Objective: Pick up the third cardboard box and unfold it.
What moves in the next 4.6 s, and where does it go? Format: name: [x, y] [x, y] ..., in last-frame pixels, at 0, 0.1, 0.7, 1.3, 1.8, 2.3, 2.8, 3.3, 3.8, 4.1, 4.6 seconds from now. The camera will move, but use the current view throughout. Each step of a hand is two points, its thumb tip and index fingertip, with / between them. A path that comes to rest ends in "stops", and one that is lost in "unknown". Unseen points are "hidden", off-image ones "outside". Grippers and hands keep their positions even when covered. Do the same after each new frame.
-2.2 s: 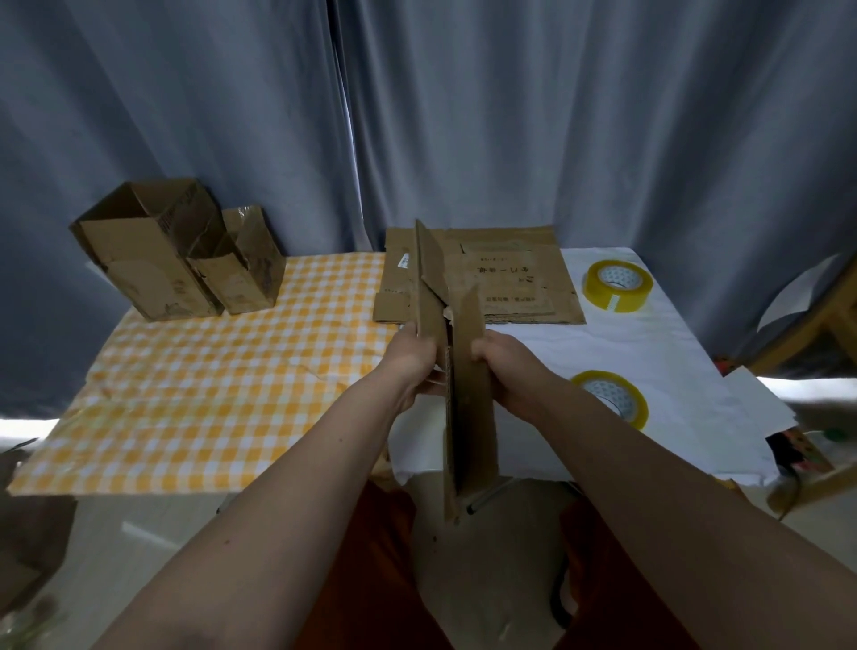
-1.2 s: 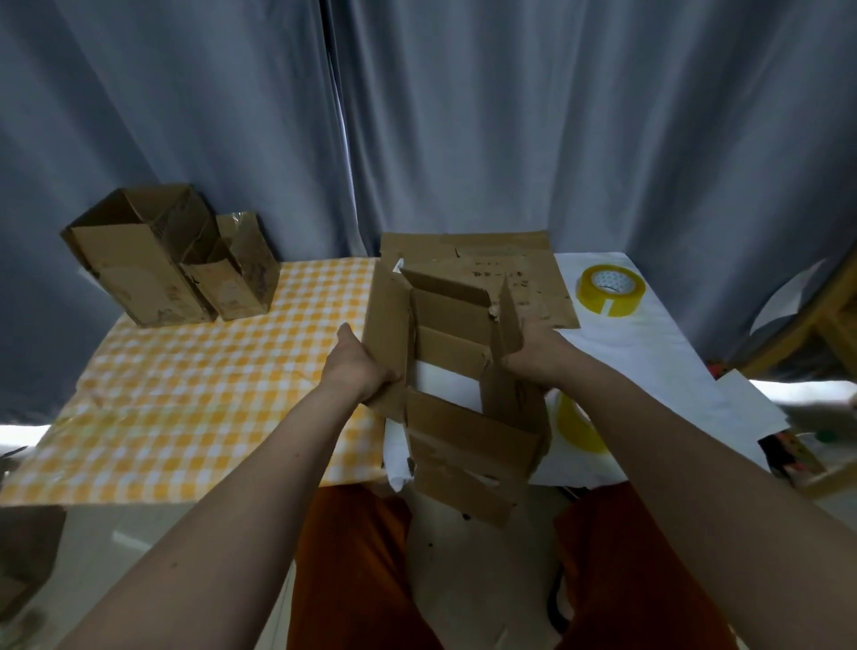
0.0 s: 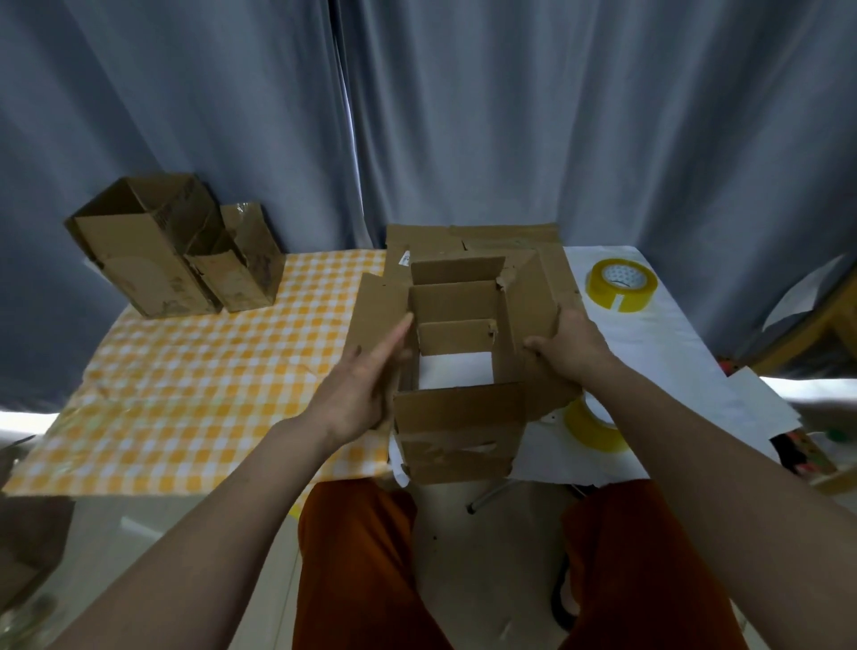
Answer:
cardboard box marked 3 and 4: [459, 369] [458, 370] [457, 374] [463, 372] [465, 370] [467, 367] [473, 368] [475, 368] [473, 371] [450, 348] [448, 385]
left hand: [389, 397]/[405, 311] [405, 419]/[414, 330] [436, 402]/[411, 339] [460, 434]/[452, 365] [460, 429]/[453, 366] [444, 360]/[374, 293] [499, 435]/[457, 347] [499, 430]/[456, 345] [504, 438]/[454, 348] [525, 417]/[442, 351] [435, 371]/[409, 318]
right hand: [525, 339]/[552, 312] [532, 336]/[567, 302] [491, 377]/[511, 362] [477, 343]/[497, 266] [453, 362]/[472, 311] [469, 392]/[469, 322] [470, 390]/[476, 330] [503, 349]/[514, 324] [488, 373]/[509, 349] [483, 329]/[482, 307] [499, 334]/[529, 307]

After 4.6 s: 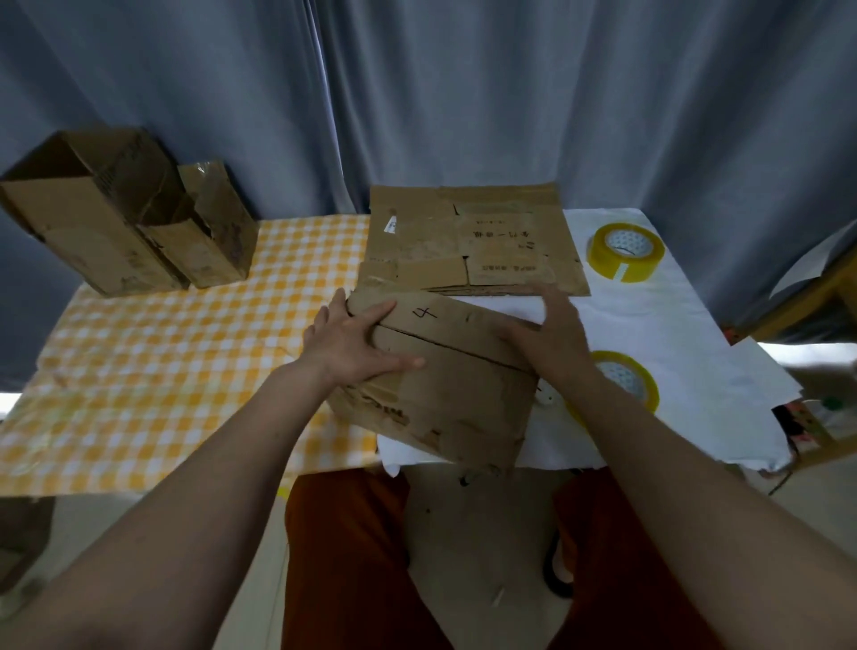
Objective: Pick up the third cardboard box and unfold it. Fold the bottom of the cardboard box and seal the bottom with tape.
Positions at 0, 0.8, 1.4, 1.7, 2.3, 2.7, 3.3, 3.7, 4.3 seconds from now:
cardboard box marked 3 and 4: [439, 373] [497, 362] [483, 354] [483, 354] [473, 354] [472, 341] [471, 347] [476, 372] [471, 378]
left hand: [424, 360]/[395, 298] [479, 346]/[421, 310] [464, 332]/[403, 300] [444, 323]/[386, 274] [394, 326]/[413, 335] [409, 305]/[417, 313] [406, 295]/[418, 306] [408, 329]/[416, 342] [504, 396]/[481, 339]
right hand: [496, 316]/[529, 283] [554, 306]/[555, 294] [543, 302]/[552, 287] [538, 304]/[538, 304] [543, 311]/[526, 323] [536, 289]/[524, 310] [526, 295]/[516, 313] [530, 319]/[524, 334] [583, 349]/[579, 327]

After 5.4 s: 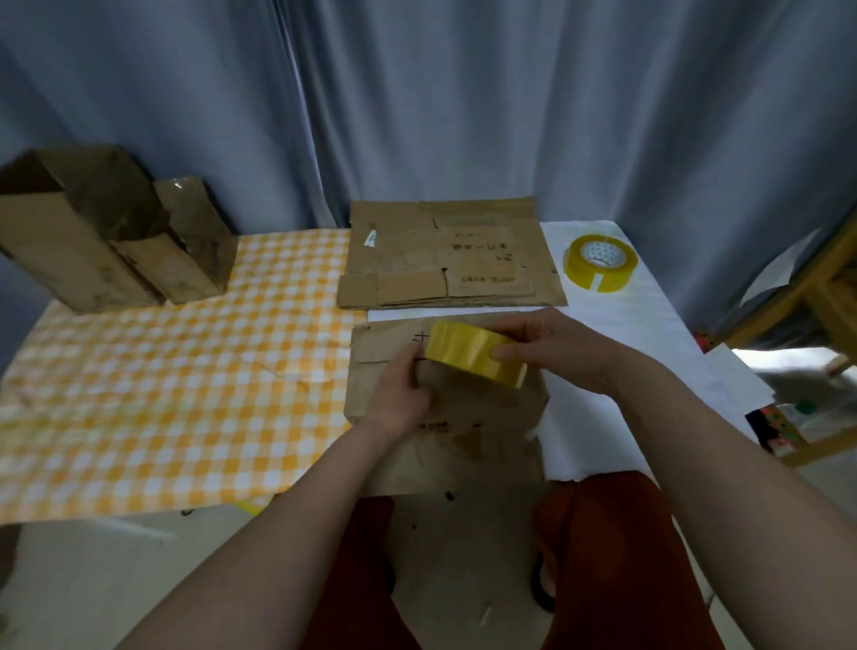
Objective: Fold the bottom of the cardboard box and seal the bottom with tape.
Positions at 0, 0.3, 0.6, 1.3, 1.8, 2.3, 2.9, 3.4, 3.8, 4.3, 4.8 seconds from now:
yellow tape roll: [475, 352] [467, 354] [463, 353] [416, 331] [418, 325] [417, 329] [447, 323] [446, 323] [452, 324] [488, 315] [487, 314]
left hand: [432, 386]/[427, 344] [422, 358]/[444, 338] [422, 337]/[419, 343] [345, 348]/[344, 354] [329, 366]/[334, 370] [350, 378]/[318, 383] [407, 408]/[359, 347] [440, 408]/[383, 342] [438, 410]/[388, 342] [460, 410]/[411, 337] [474, 417]/[430, 341]
right hand: [490, 354]/[467, 326] [477, 353]/[453, 327] [465, 358]/[446, 328] [438, 325]/[445, 298] [438, 323]/[441, 304] [434, 327]/[436, 308] [467, 317]/[475, 303] [465, 318]/[471, 325] [475, 319]/[483, 312] [509, 320]/[525, 324] [515, 311]/[530, 304]

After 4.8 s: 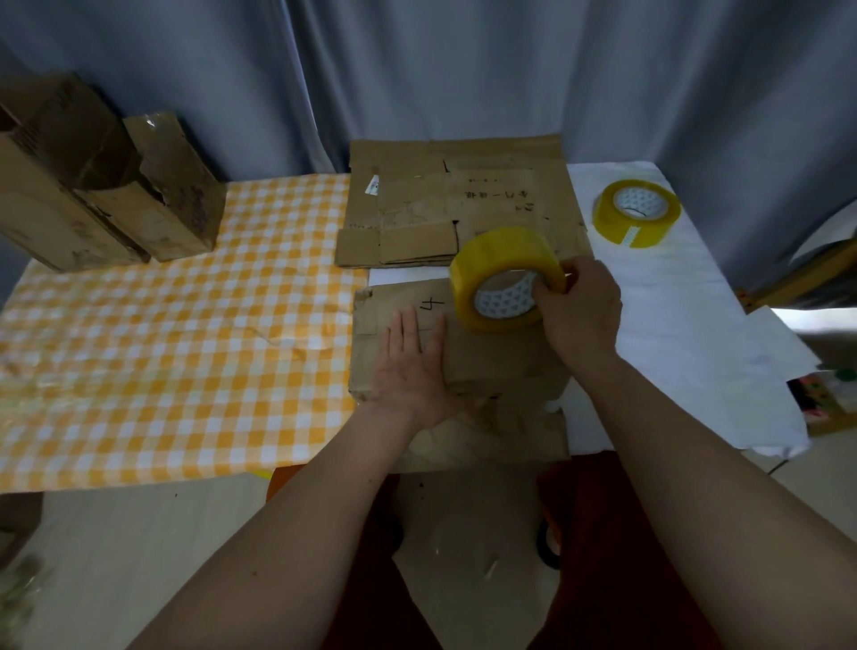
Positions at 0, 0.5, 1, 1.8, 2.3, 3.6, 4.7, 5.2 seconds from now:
cardboard box marked 3 and 4: [459, 365] [462, 363] [463, 364] [461, 359] [461, 352] [404, 316] [410, 322] [410, 322]
yellow tape roll: [506, 279] [537, 274] [537, 276] [556, 269] [607, 290] [545, 418] [554, 414] [546, 419]
small white cutter: hidden hidden hidden hidden hidden [524, 354] [514, 341] [539, 327]
left hand: [488, 395]/[440, 309] [502, 381]/[454, 296] [511, 379]/[473, 300] [551, 374]/[490, 292] [591, 352]/[501, 292] [432, 381]/[443, 317] [500, 357]/[504, 363] [508, 380]/[495, 370]
right hand: [540, 276]/[559, 267] [561, 287]/[573, 306] [566, 276]/[576, 276] [580, 282]/[580, 309] [622, 312]/[642, 280] [561, 448]/[544, 413] [503, 358]/[524, 346] [542, 330]/[530, 322]

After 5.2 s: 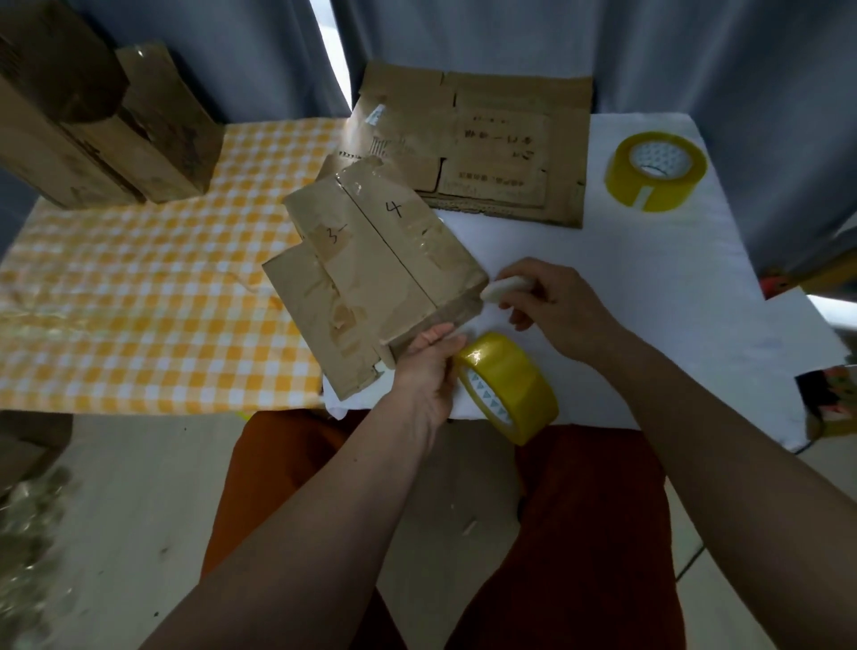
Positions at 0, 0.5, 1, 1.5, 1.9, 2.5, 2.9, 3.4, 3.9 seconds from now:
yellow tape roll: [505, 386] [507, 388] [506, 391] [509, 390] [511, 393] [492, 381] [529, 385] [537, 380] [537, 380]
small white cutter: [505, 288] [479, 309] [463, 318] [522, 298] [538, 324] stops
left hand: [471, 342]/[457, 331] [468, 341]/[470, 347] [468, 340]/[467, 346] [471, 344]/[468, 344] [470, 345]/[472, 347] [485, 325]/[493, 329] [528, 340]/[529, 331] [539, 341]/[534, 322] [532, 327]/[529, 338]
right hand: [508, 292]/[495, 282] [472, 321]/[464, 306] [452, 325]/[450, 319] [525, 293]/[516, 301] [526, 290]/[534, 258] [501, 339]/[503, 335] [534, 331]/[536, 325] [541, 331]/[546, 337] [535, 345]/[544, 320]

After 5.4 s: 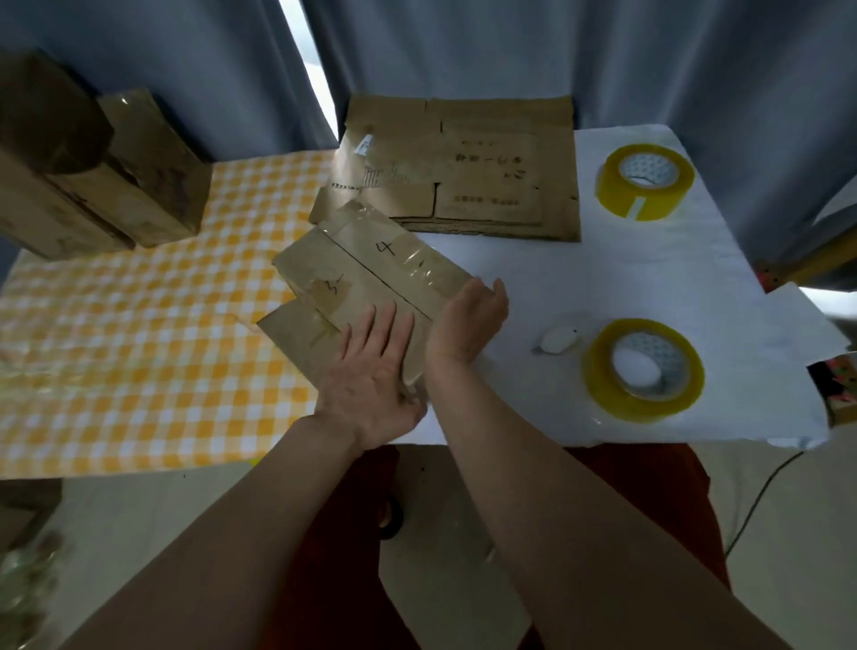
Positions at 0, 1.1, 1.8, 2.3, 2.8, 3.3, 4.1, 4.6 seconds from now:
cardboard box marked 3 and 4: [368, 298] [396, 285] [407, 348] [409, 342] [410, 336] [411, 336] [432, 336] [426, 349]
yellow tape roll: [643, 369] [643, 369] [643, 369] [643, 369] [643, 369] [643, 369] [640, 371] [596, 350]
left hand: [429, 384]/[408, 301] [421, 310]/[340, 260] [439, 404]/[390, 328] [423, 408]/[391, 329] [433, 417]/[362, 315] [434, 419]/[371, 321] [455, 405]/[454, 344] [566, 394]/[536, 333]
right hand: [479, 280]/[486, 281] [487, 297]/[454, 304] [468, 340]/[472, 346] [405, 385]/[417, 327] [402, 280]/[430, 232] [444, 321]/[467, 277] [632, 423]/[629, 389] [585, 394]/[585, 360]

